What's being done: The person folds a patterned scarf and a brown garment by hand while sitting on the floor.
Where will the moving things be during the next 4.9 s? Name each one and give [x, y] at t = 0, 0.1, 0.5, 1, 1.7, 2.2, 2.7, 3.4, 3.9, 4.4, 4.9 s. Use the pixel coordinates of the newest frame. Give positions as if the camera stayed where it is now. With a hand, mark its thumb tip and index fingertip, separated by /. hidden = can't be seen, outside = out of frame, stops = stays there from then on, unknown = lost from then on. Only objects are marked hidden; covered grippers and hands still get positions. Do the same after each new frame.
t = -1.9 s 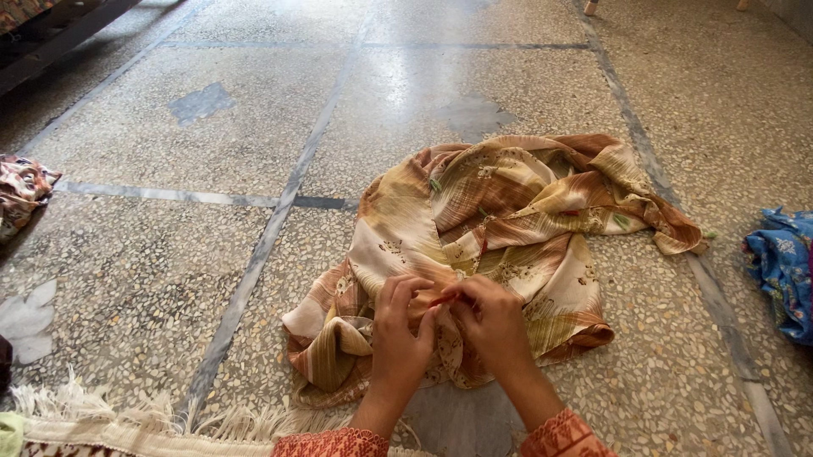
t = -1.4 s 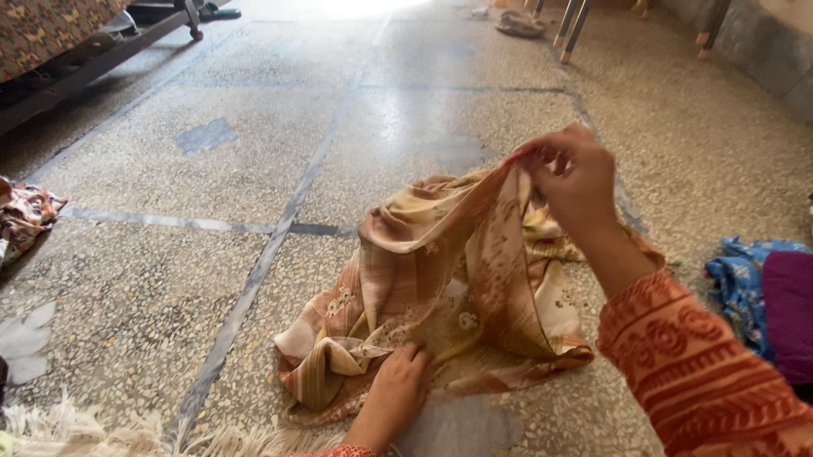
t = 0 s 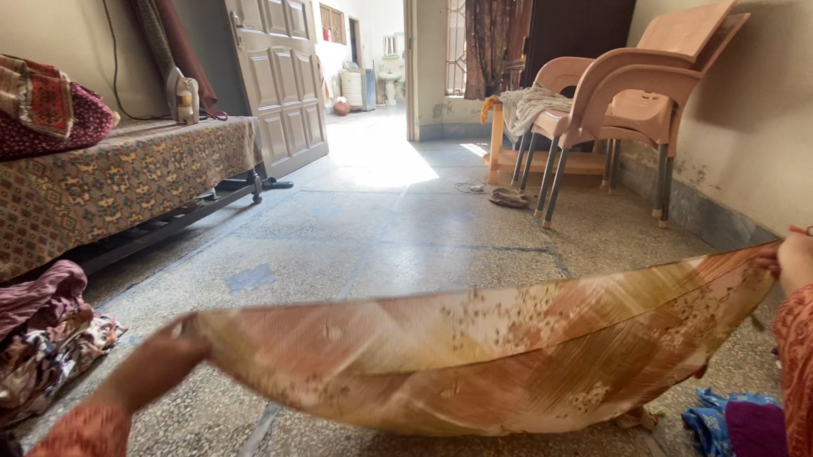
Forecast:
brown and olive patterned scarf: [489, 362] [491, 349] [474, 322] [435, 382] [462, 401] [467, 364] [461, 442] [455, 446] [461, 440] [456, 444] [455, 447]
left hand: [212, 346]/[215, 347] [196, 297]/[210, 297] [179, 224]/[179, 217] [159, 337]/[159, 334] [162, 349]/[164, 351] [209, 265]/[215, 258] outside [347, 344]/[344, 341] [430, 365]/[425, 350] outside outside
right hand: [769, 239]/[765, 244] [766, 247]/[762, 251] [751, 205]/[745, 208] [758, 211]/[749, 211] [754, 253]/[743, 248] [749, 240]/[743, 236] [716, 380]/[700, 375] [539, 356]/[533, 355] [436, 368]/[431, 351] [436, 348]/[437, 347] [435, 352]/[436, 350]

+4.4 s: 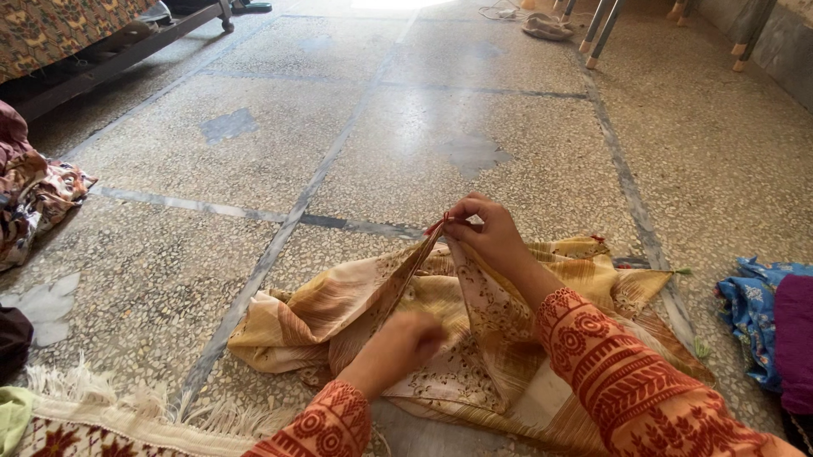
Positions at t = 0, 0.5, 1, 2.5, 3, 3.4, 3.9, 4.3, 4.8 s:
brown and olive patterned scarf: [464, 330] [461, 330] [462, 330] [462, 331] [462, 332] [461, 334] [496, 327] [492, 291] [446, 72]
left hand: [441, 342]/[443, 343] [403, 382]/[406, 379] [412, 377]/[414, 374] [403, 387]/[410, 376] [406, 388]/[415, 376] [412, 385]/[416, 378] [324, 345]/[334, 342] [300, 263]/[288, 253] outside
right hand: [445, 228]/[446, 227] [443, 233]/[444, 230] [444, 235]/[444, 231] [448, 230]/[449, 228] [447, 229]/[448, 227] [450, 225]/[449, 222] [591, 169]/[596, 168] [618, 124]/[621, 127] outside

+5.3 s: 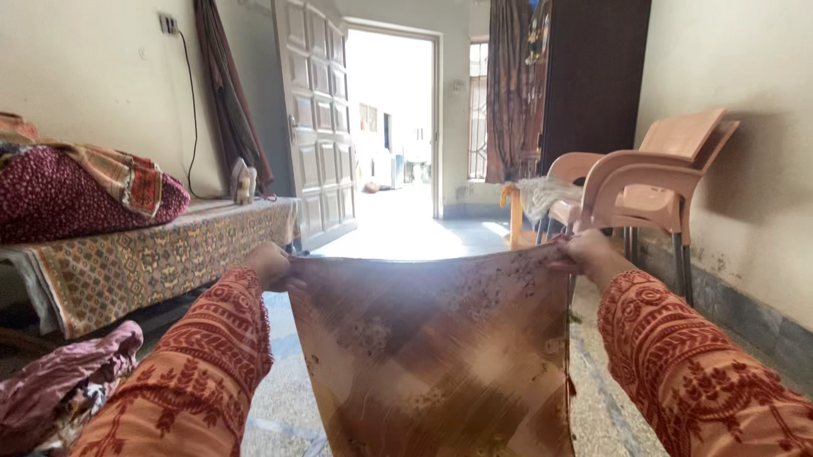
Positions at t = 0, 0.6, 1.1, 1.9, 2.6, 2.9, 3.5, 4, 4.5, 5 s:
brown and olive patterned scarf: [438, 362] [450, 294] [440, 318] [416, 290] outside outside outside outside outside [440, 442]
left hand: [293, 263]/[295, 263] [295, 141]/[300, 128] [311, 196]/[280, 200] [238, 244]/[235, 247] outside [320, 374]/[319, 376] [359, 403]/[355, 389] outside outside [304, 422]/[313, 417]
right hand: [558, 239]/[559, 246] [613, 129]/[612, 134] [561, 178]/[564, 181] [628, 222]/[624, 226] outside [558, 347]/[560, 348] [533, 386]/[537, 377] outside outside [576, 394]/[574, 391]

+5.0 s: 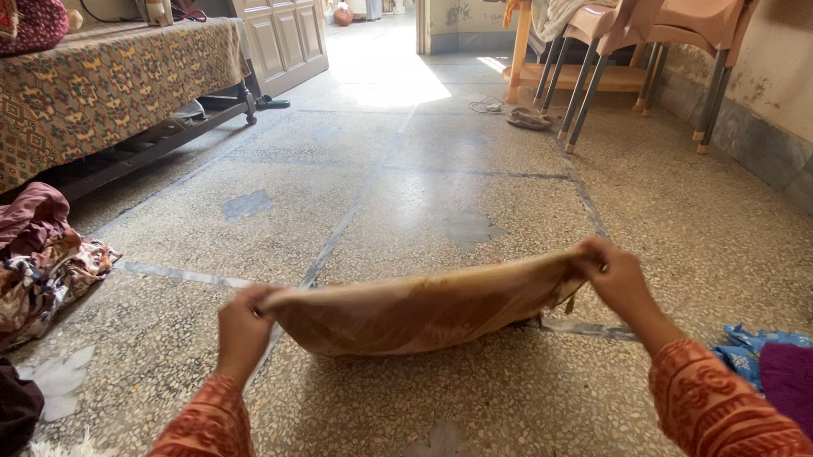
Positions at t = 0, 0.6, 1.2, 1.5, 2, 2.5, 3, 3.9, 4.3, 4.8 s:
brown and olive patterned scarf: [426, 311] [442, 312] [430, 324] [444, 400] [449, 376] [440, 372] [439, 372] [438, 371] [475, 372] [473, 376]
left hand: [276, 299]/[285, 293] [276, 206]/[278, 211] [255, 352]/[262, 345] [272, 421]/[282, 420] [323, 309]/[323, 309] [344, 323]/[342, 305] [364, 367]/[355, 338] [335, 347]/[322, 321] [484, 360]/[473, 339] [426, 399]/[419, 373]
right hand: [574, 259]/[571, 255] [553, 172]/[557, 173] [597, 328]/[600, 337] [595, 385]/[600, 390] [547, 306]/[549, 305] [518, 317]/[533, 291] [496, 356]/[502, 324] [415, 387]/[420, 357] [401, 393]/[403, 378] [423, 435]/[412, 415]

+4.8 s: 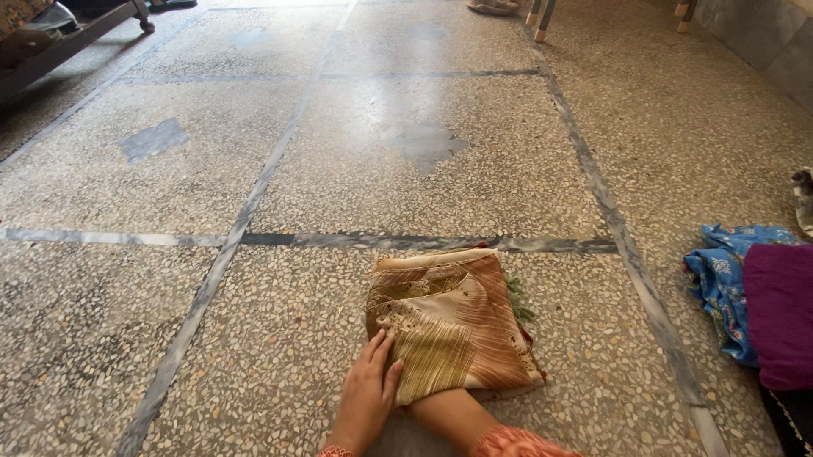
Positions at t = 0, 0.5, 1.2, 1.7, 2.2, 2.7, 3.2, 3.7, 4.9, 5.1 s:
brown and olive patterned scarf: [451, 325] [445, 328] [435, 353] [431, 366] [432, 368] [555, 336] outside outside outside hidden
left hand: [400, 359]/[390, 330] [368, 391]/[403, 371] [349, 302]/[350, 291] [383, 354]/[373, 325] [392, 361]/[386, 330] [510, 322]/[495, 254] outside [746, 328]/[720, 258] [314, 263]/[266, 193] [164, 291]/[78, 242]
right hand: [400, 391]/[386, 371] [503, 402]/[471, 367] [500, 273]/[496, 250] [471, 311]/[496, 277] [475, 349]/[500, 292] [614, 305]/[597, 280] outside [775, 283]/[808, 258] [538, 282]/[595, 190] [442, 300]/[480, 202]

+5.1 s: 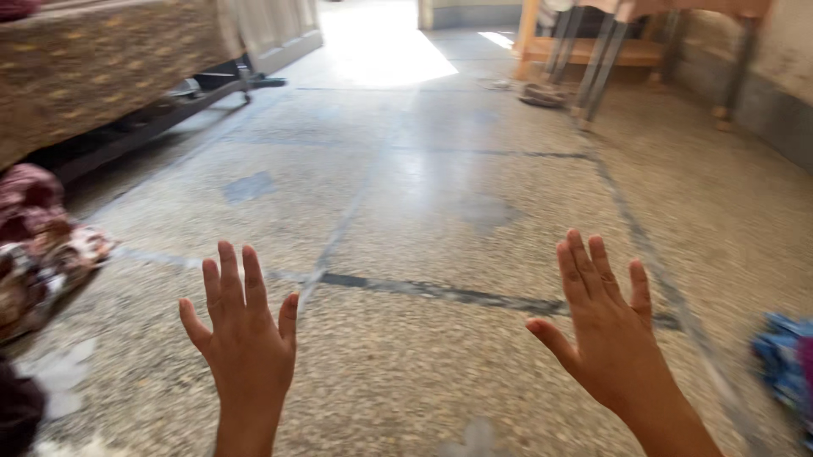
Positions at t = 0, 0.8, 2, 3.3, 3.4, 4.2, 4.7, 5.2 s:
left hand: [300, 295]/[253, 248] [184, 327]/[114, 300] [276, 218]/outside outside outside [279, 94]/[246, 33] [128, 195]/[94, 153] [71, 272]/[64, 235]
right hand: [531, 327]/[566, 247] [314, 362]/[316, 279] [404, 245]/outside [381, 150]/[456, 43] [419, 143]/[495, 54] [372, 123]/[413, 63] [236, 162]/[264, 111] [167, 255]/[174, 199]

